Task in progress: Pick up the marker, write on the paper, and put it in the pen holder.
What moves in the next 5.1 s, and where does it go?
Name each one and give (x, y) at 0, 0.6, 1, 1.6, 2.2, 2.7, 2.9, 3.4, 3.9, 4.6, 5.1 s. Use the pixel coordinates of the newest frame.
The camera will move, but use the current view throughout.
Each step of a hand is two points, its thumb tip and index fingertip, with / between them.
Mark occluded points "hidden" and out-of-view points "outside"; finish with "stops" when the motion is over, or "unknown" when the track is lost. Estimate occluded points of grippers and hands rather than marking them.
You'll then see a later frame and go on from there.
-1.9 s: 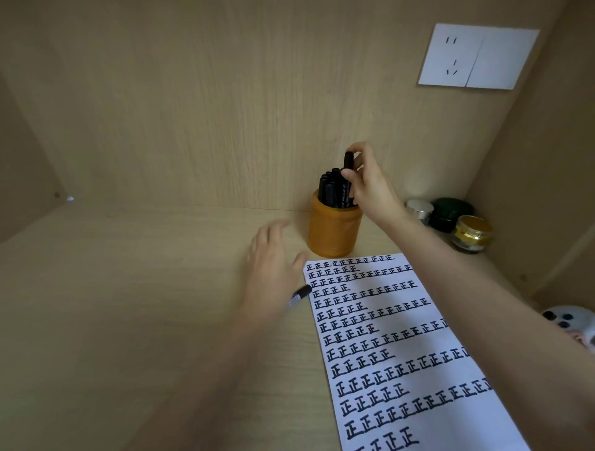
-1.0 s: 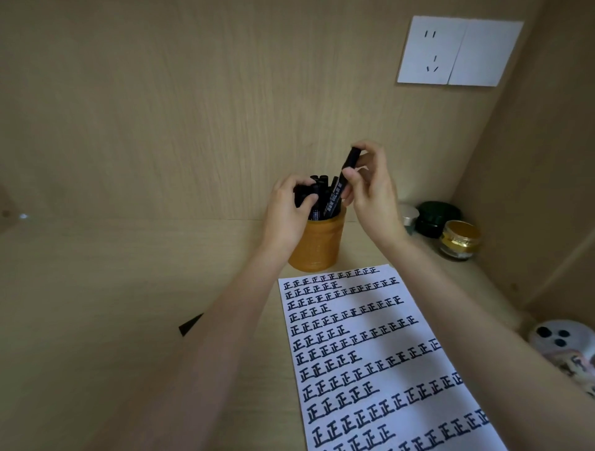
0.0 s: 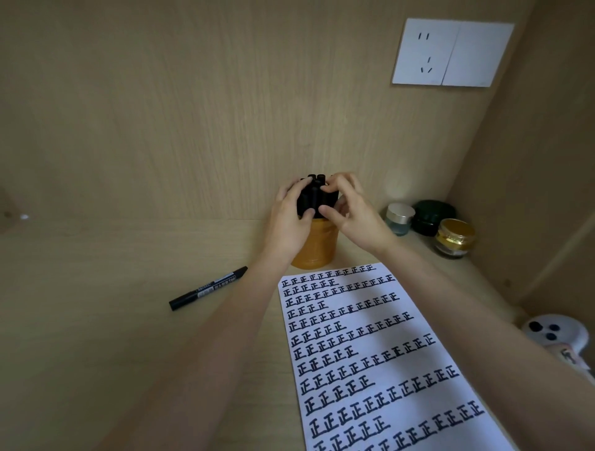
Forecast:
black marker with white label: (209, 288) (209, 288) (222, 304) (277, 341) outside outside outside outside outside outside outside
black marker cap: (183, 300) (183, 300) (206, 329) (240, 371) outside outside outside outside stops
left hand: (311, 207)/(310, 175) (286, 224)/(288, 199) (225, 311)/(209, 279) (255, 334)/(257, 330) (343, 410)/(350, 424) (333, 432)/(338, 417) (319, 440)/(325, 432) (320, 449)/(321, 438) stops
right hand: (321, 208)/(323, 193) (344, 211)/(342, 200) (348, 245)/(340, 239) (308, 327)/(305, 319) (342, 373)/(344, 412) (429, 388)/(459, 439) (434, 406)/(421, 410) (426, 417)/outside (423, 417)/outside (427, 429)/outside (431, 423)/outside

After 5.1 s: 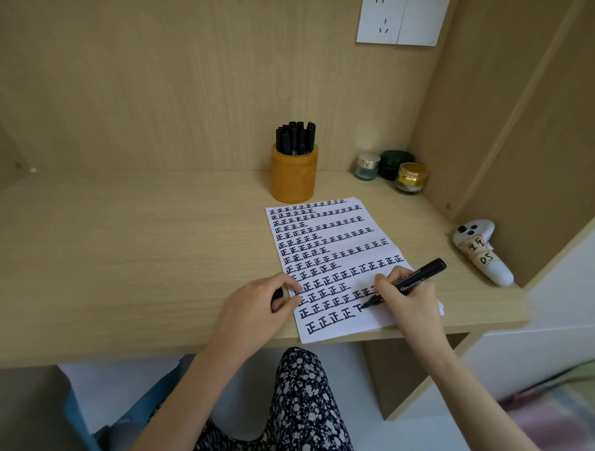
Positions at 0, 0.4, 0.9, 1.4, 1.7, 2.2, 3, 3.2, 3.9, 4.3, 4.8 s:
black marker with white label: (403, 285) (398, 286) (399, 288) (408, 284) (411, 274) (351, 230) (315, 233) (311, 226) (303, 157) (335, 126) (334, 129)
black marker cap: (277, 294) (277, 293) (277, 294) (277, 294) (277, 292) (287, 270) (281, 257) (278, 250) (293, 149) (347, 101) (345, 107)
left hand: (302, 296)/(302, 290) (302, 296)/(302, 291) (301, 298)/(302, 292) (301, 297)/(303, 291) (299, 294)/(304, 286) (304, 282)/(291, 262) (299, 260)/(291, 255) (297, 251)/(290, 247) (309, 144)/(306, 152) (297, 121)/(301, 117) (307, 127)/(298, 132)
right hand: (377, 277)/(386, 298) (369, 279)/(381, 301) (370, 281)/(381, 302) (380, 283)/(392, 300) (380, 261)/(390, 282) (328, 215)/(344, 235) (298, 222)/(308, 240) (291, 214)/(307, 236) (303, 171)/(301, 162) (336, 115)/(349, 98) (335, 118)/(347, 103)

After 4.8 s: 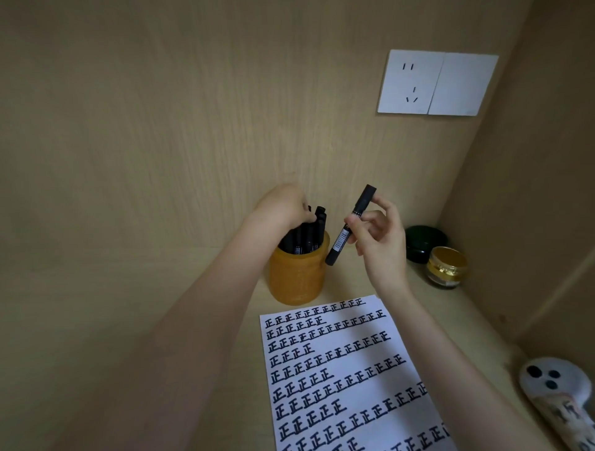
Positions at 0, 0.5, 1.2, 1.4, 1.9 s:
black marker with white label: (351, 225) (346, 220) (352, 211) (342, 206) (320, 218)
black marker cap: (365, 198) (362, 193) (369, 185) (358, 183) (323, 201)
left hand: (315, 214)/(303, 217) (318, 219)/(300, 208) (306, 205)/(305, 204) (310, 196)/(312, 197) (300, 208)/(295, 195)
right hand: (352, 213)/(367, 191) (346, 210)/(362, 190) (353, 202)/(368, 181) (341, 200)/(359, 179) (319, 220)/(330, 180)

